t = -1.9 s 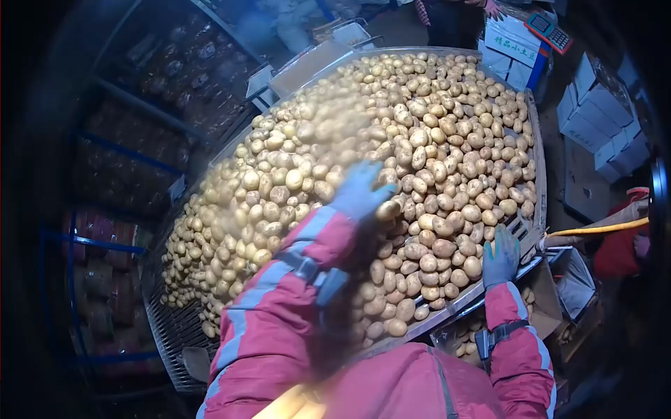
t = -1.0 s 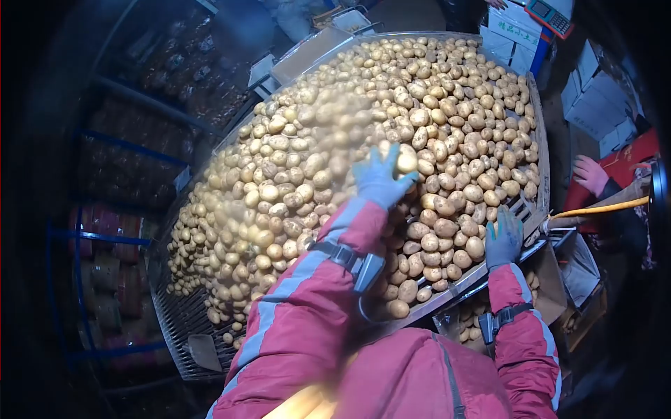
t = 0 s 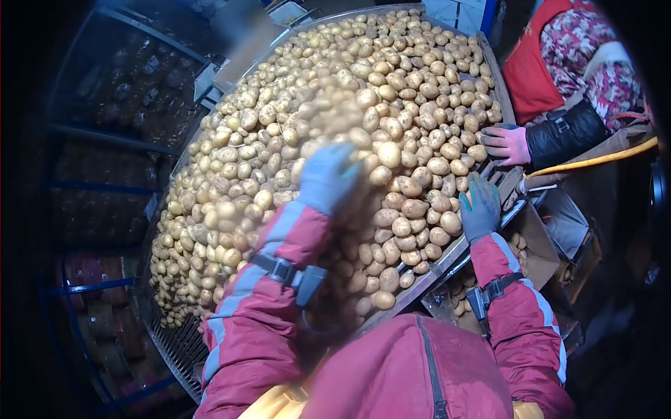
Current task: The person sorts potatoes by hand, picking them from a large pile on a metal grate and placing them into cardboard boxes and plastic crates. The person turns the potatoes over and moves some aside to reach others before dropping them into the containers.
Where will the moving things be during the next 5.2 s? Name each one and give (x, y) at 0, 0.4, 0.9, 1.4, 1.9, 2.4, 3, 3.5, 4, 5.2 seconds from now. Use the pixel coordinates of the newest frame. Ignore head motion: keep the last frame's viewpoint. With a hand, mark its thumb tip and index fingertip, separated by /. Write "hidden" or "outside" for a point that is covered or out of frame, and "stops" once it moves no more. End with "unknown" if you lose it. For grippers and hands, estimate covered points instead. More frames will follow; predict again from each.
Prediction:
small yellow potato: hidden hidden (449, 256) (552, 348) hidden hidden hidden hidden hidden hidden
oval tan potato: hidden hidden hidden hidden hidden hidden hidden hidden (397, 287) (452, 323)
left hand: (360, 163)/(352, 150) (385, 194)/(379, 179) (453, 272)/(452, 238) (499, 350)/(512, 321) (483, 329)/(491, 301) (330, 231)/(303, 204) (324, 153)/(312, 137) (342, 193)/(335, 175) (321, 172)/(312, 155) (420, 283)/(427, 252)
right hand: (463, 196)/(471, 178) (463, 196)/(472, 178) (459, 255)/(448, 241) (551, 348)/(554, 338) (556, 321)/(559, 311) (446, 287)/(438, 278) (426, 265)/(417, 259) (402, 241)/(384, 245) (387, 275)/(375, 270) (451, 307)/(429, 297)

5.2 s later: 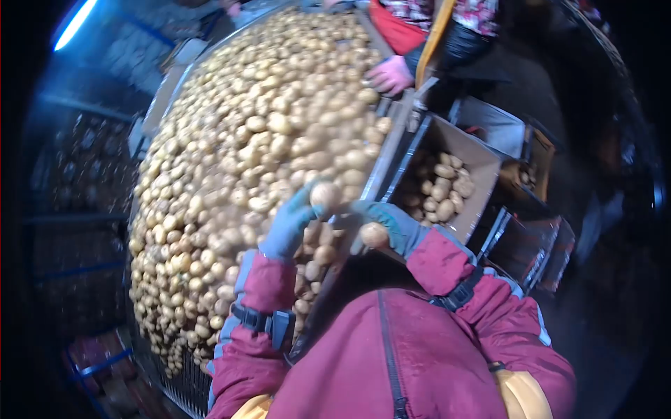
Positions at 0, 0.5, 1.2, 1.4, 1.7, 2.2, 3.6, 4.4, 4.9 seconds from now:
oval tan potato: (374, 235) (450, 248) hidden hidden hidden hidden hidden hidden hidden
large tan potato: (325, 196) (444, 225) hidden hidden hidden hidden hidden hidden hidden
left hand: (323, 207)/(326, 182) (380, 239)/(379, 221) (299, 236)/(274, 211) (294, 229)/(274, 200) (294, 217)/(270, 187) (284, 181)/(260, 155) (322, 93)/(313, 88) (214, 170)/(208, 161) (213, 169)/(224, 165)
right hand: (358, 214)/(341, 219) (453, 211)/(433, 223) (422, 212)/(407, 221) (357, 222)/(348, 230) (317, 230)/(311, 225) (307, 166)/(306, 158) (362, 135)/(363, 122) stops

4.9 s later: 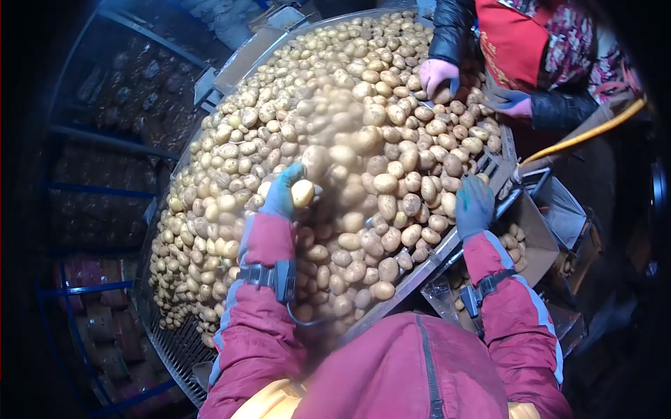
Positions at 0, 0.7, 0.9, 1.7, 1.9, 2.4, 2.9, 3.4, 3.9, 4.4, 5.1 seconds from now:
small yellow potato: hidden hidden hidden hidden hidden hidden hidden hidden (490, 338) (467, 326) (477, 312)
left hand: (300, 169)/(312, 167) (401, 213)/(402, 199) (336, 170)/(336, 162) (354, 197)/(367, 204) (392, 232)/(395, 224) (417, 240)/(403, 229) (410, 246)/(397, 230) (485, 323)/(487, 307) (410, 236)/(405, 225) (424, 226)/(412, 220) (429, 239)/(420, 227)
right hand: (460, 192)/(464, 178) (533, 238)/(528, 226) (491, 237)/(486, 225) (439, 222)/(442, 207) (441, 222)/(444, 206) (456, 254)/(454, 243) (464, 278)/(456, 269) (480, 310)/(467, 307) (490, 327)/(483, 323) (467, 311)/(453, 312) (481, 293)/(464, 293)

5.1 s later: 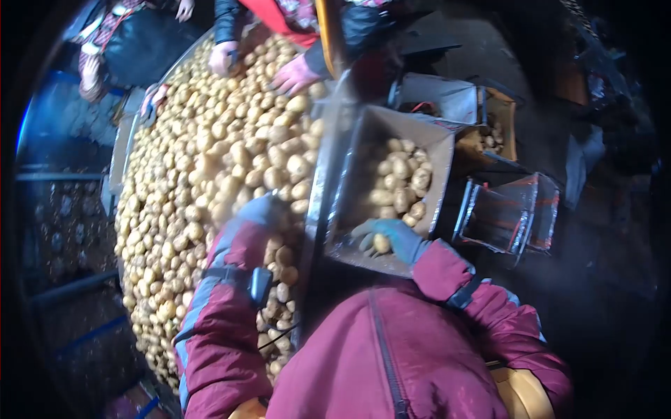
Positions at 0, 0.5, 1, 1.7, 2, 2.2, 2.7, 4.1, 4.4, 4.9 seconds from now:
small yellow potato: (382, 243) (356, 228) (328, 234) (419, 242) (462, 255) (508, 251) hidden hidden hidden hidden
round pale potato: hidden hidden (287, 248) (353, 256) (400, 259) (415, 258) (413, 230) hidden hidden hidden
small brown potato: hidden hidden (303, 224) (402, 227) (449, 240) (502, 238) hidden hidden hidden hidden
left hand: (289, 209)/(282, 203) (279, 203)/(274, 194) (300, 223)/(303, 213) (365, 248)/(377, 220) (415, 243)/(421, 226) (430, 241)/(436, 227) (418, 220)/(422, 214) (286, 274)/(294, 265) (284, 274)/(294, 268) (285, 266)/(296, 258)
right hand: (369, 224)/(356, 234) (346, 203)/(334, 223) (314, 207)/(307, 221) (407, 217)/(393, 230) (452, 237)/(438, 239) (509, 229)/(495, 228) (547, 207)/(539, 203) outside outside outside

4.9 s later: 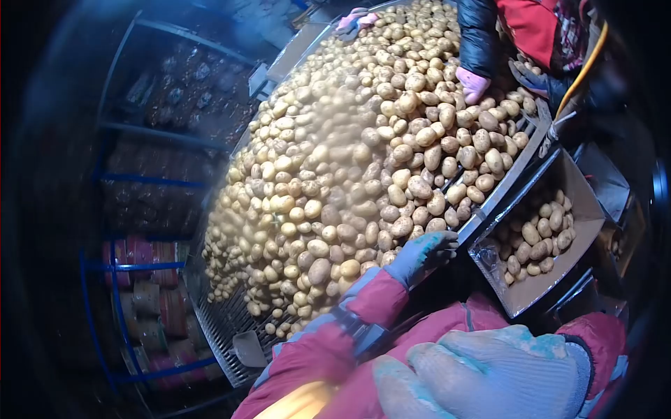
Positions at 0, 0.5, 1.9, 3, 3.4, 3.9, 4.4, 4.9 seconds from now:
large oval pale potato: hidden hidden hidden hidden (417, 106) (448, 197) (524, 273) hidden
left hand: (444, 237)/(454, 237) (430, 210)/(436, 206) (402, 123)/(395, 110) (432, 79)/(429, 72) (410, 94)/(424, 90) (438, 178)/(455, 179) (503, 258)/(508, 253) (371, 195)/(362, 182)
right hand: outside/(403, 385) (461, 222)/(462, 206) (491, 140)/(499, 126) (492, 138)/(500, 125) (492, 137)/(500, 124) (503, 191)/(494, 185) (520, 256)/(513, 254) (498, 172)/(498, 166)

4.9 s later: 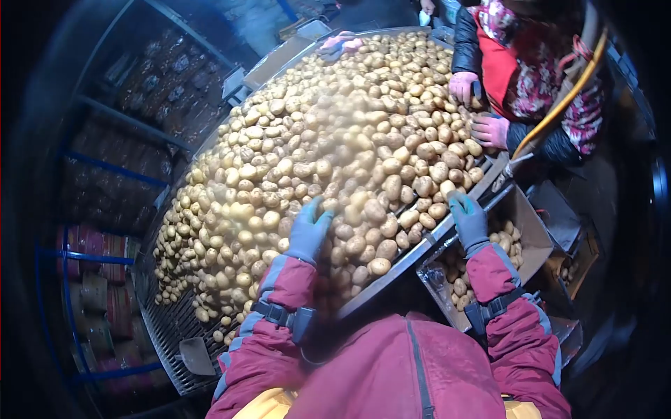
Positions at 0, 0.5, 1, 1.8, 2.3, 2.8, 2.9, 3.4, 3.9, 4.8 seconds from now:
small yellowish potato: hidden hidden hidden hidden hidden hidden hidden hidden (353, 152) (463, 254)
left hand: (330, 213)/(322, 200) (334, 164)/(320, 138) (257, 115)/(246, 108) (270, 112)/(266, 107) (280, 110)/(271, 110) (316, 107)/(313, 103) (322, 111)/(321, 104) (346, 128)/(342, 115) (356, 157)/(351, 144) (463, 271)/(464, 240)
right hand: (452, 201)/(452, 197) (447, 181)/(455, 162) (447, 180)/(456, 162) (447, 182)/(456, 163) (447, 183)/(457, 164) (447, 181)/(456, 160) (447, 181)/(456, 160) (445, 178)/(455, 160) (446, 179)/(457, 161) (457, 261)/(453, 247)

